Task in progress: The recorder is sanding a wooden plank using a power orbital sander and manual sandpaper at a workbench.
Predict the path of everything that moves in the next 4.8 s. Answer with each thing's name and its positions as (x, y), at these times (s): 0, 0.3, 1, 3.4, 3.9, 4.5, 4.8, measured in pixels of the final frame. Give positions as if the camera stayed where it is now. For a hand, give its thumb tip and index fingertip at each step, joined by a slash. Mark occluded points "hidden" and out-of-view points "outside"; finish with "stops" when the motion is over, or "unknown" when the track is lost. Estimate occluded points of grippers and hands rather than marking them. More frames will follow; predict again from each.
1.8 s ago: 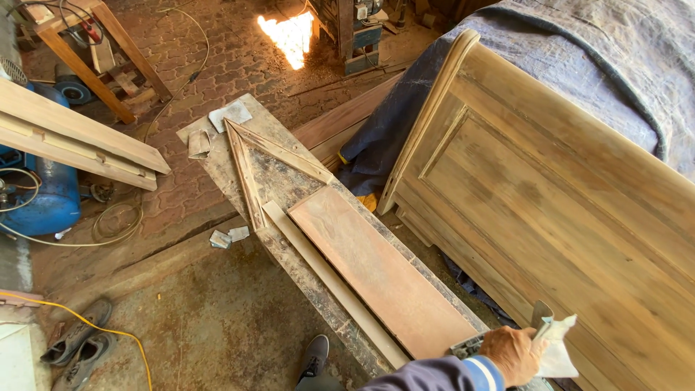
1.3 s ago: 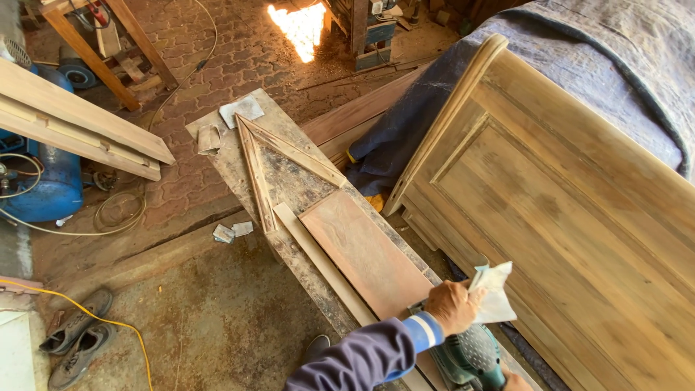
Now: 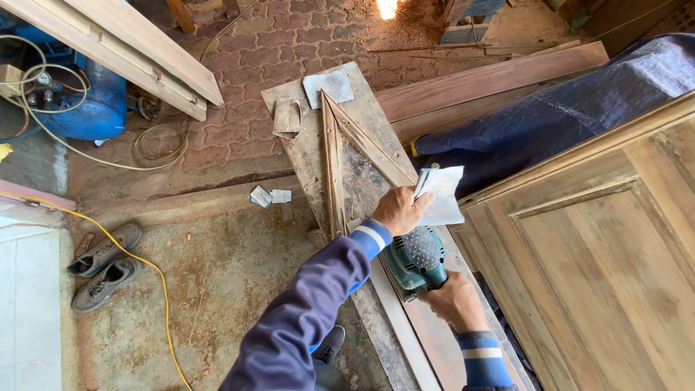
teal orbital sander: (415, 258) (407, 258) (453, 251) outside outside outside outside
folded white sandpaper with metal scraper: (439, 195) (431, 197) (487, 193) outside outside outside outside
left hand: (432, 193)/(421, 203) (423, 195)/(413, 212) (483, 190)/(469, 196) outside outside outside outside
right hand: (420, 294)/(429, 293) (412, 294)/(423, 291) (451, 284)/(464, 289) outside outside outside outside

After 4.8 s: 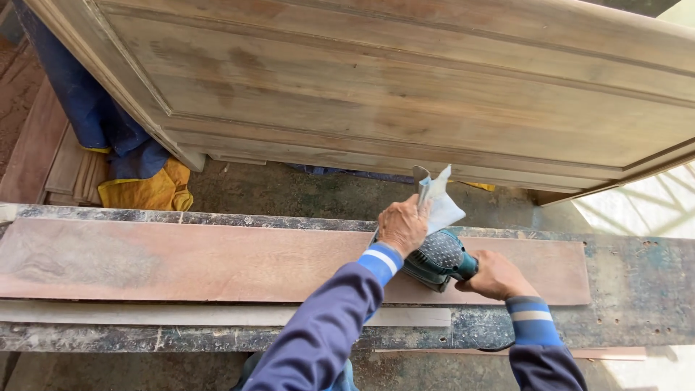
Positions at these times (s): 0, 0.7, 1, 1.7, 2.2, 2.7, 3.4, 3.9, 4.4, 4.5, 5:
teal orbital sander: (438, 257) (451, 256) (527, 278) (494, 258) (418, 251) (368, 248) (315, 244) (272, 241) (223, 241) (213, 241) (182, 243)
folded white sandpaper with metal scraper: (439, 202) (451, 197) (533, 224) (486, 203) (398, 195) (344, 190) (288, 185) (247, 180) (194, 177) (185, 177) (152, 179)
left hand: (428, 198)/(423, 205) (441, 194)/(434, 204) (522, 224)/(515, 231) (479, 205)/(472, 212) (391, 194)/(387, 201) (334, 189)/(337, 197) (275, 184)/(283, 191) (234, 182)/(243, 182) (178, 180)/(191, 182) (168, 180)/(180, 182) (135, 181)/(151, 181)
right hand: (459, 287)/(464, 274) (475, 284)/(476, 271) (544, 309)/(550, 293) (516, 287)/(523, 272) (444, 275)/(448, 260) (399, 268)/(402, 254) (344, 262)/(351, 250) (302, 264)/(308, 249) (252, 262)/(260, 249) (240, 263)/(248, 250) (207, 263)/(217, 251)

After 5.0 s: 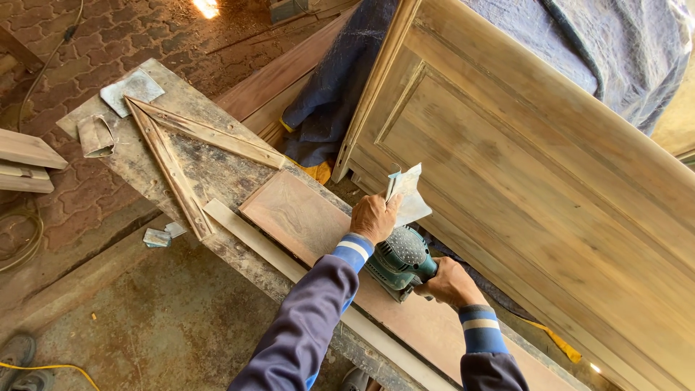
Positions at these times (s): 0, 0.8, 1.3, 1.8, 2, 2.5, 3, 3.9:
teal orbital sander: (400, 258) (348, 223) (337, 215) (471, 346) outside outside outside (514, 381)
folded white sandpaper with metal scraper: (406, 197) (348, 164) (337, 156) (468, 284) (552, 360) outside (581, 375) (518, 323)
left hand: (400, 193)/(396, 196) (340, 163)/(337, 175) (330, 158)/(326, 179) (462, 284)/(457, 296) (544, 359)/(528, 376) outside (579, 376)/(560, 372) (515, 326)/(499, 329)
right hand: (415, 289)/(421, 281) (364, 251)/(373, 239) (352, 245)/(359, 234) (492, 388)/(493, 362) outside outside outside outside

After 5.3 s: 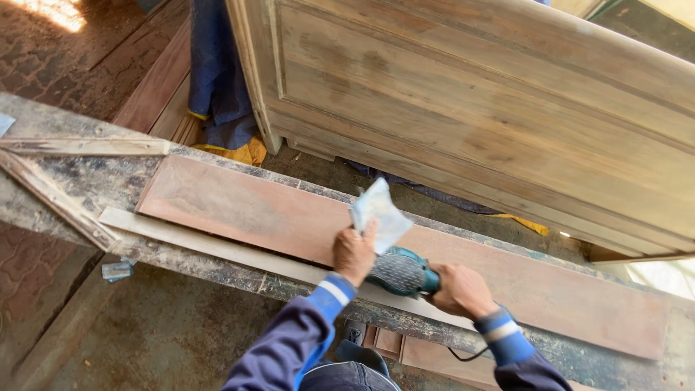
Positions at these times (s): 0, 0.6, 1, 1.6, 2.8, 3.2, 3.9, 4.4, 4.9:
teal orbital sander: (399, 273) (506, 301) (471, 281) (326, 241) (339, 252) (275, 231) (165, 198) (207, 215) (288, 240)
folded white sandpaper with metal scraper: (380, 216) (502, 244) (460, 221) (313, 188) (322, 197) (254, 177) (140, 146) (179, 164) (263, 184)
left hand: (371, 221)/(372, 242) (494, 240)/(490, 248) (456, 223)/(453, 232) (301, 191)/(308, 207) (311, 198)/(318, 199) (242, 181)/(250, 198) (129, 150)/(143, 167) (165, 169)/(179, 185) (246, 187)/(259, 202)
right hand: (431, 294)/(428, 283) (528, 326)/(528, 307) (499, 307)/(499, 290) (351, 264)/(354, 246) (365, 273)/(368, 257) (301, 251)/(308, 236) (197, 214)/(206, 203) (245, 228)/(247, 217) (314, 260)/(319, 243)

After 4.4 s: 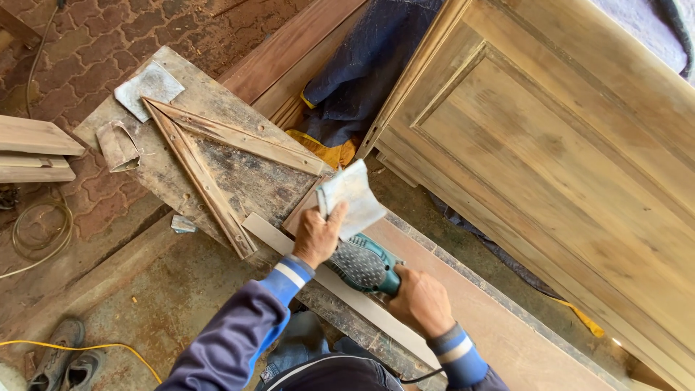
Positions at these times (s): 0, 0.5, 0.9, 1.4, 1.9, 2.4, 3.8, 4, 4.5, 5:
teal orbital sander: (362, 265) (443, 326) (460, 340) (393, 300) (325, 237) (374, 253) (355, 197) (345, 193) (324, 206) (372, 219)
folded white sandpaper with metal scraper: (351, 201) (441, 262) (462, 281) (389, 235) (316, 170) (368, 185) (342, 130) (331, 125) (310, 139) (372, 151)
left hand: (339, 205)/(339, 220) (426, 261)/(424, 274) (452, 281)/(450, 279) (380, 239)/(377, 252) (306, 174)/(308, 190) (358, 188)/(354, 209) (337, 132)/(335, 137) (325, 128)/(325, 132) (302, 143)/(305, 150) (364, 153)/(361, 168)
right hand: (395, 292)/(394, 276) (458, 352)/(460, 330) (471, 369)/(473, 343) (416, 334)/(419, 317) (348, 266)/(358, 257) (400, 283)/(403, 264) (381, 228)/(386, 213) (370, 223)/(374, 209) (352, 236)/(354, 219) (388, 252)/(394, 234)

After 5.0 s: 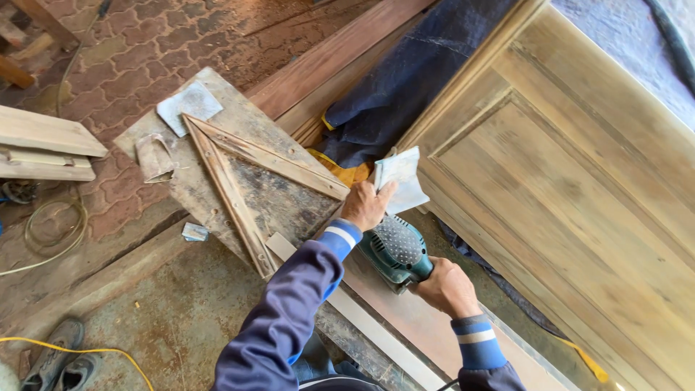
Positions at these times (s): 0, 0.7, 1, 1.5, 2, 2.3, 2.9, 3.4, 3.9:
teal orbital sander: (395, 250) (515, 352) (545, 387) (516, 346) (431, 265) (393, 235) (385, 236) (474, 312) outside
folded white sandpaper with metal scraper: (400, 181) (539, 285) (571, 324) (531, 278) (426, 199) (387, 170) (379, 167) (485, 241) (579, 328)
left hand: (392, 184)/(386, 197) (532, 282)/(521, 283) (564, 321)/(551, 328) (526, 276)/(516, 282) (418, 200)/(412, 223) (380, 173)/(375, 197) (372, 171)/(365, 193) (481, 240)/(470, 248) (573, 327)/(560, 328)
right hand: (410, 285)/(416, 267) (522, 388)/(534, 381) outside (528, 382)/(536, 373) (452, 302)/(454, 287) (417, 268)/(419, 255) (409, 269)/(408, 252) (490, 350)/(497, 338) outside

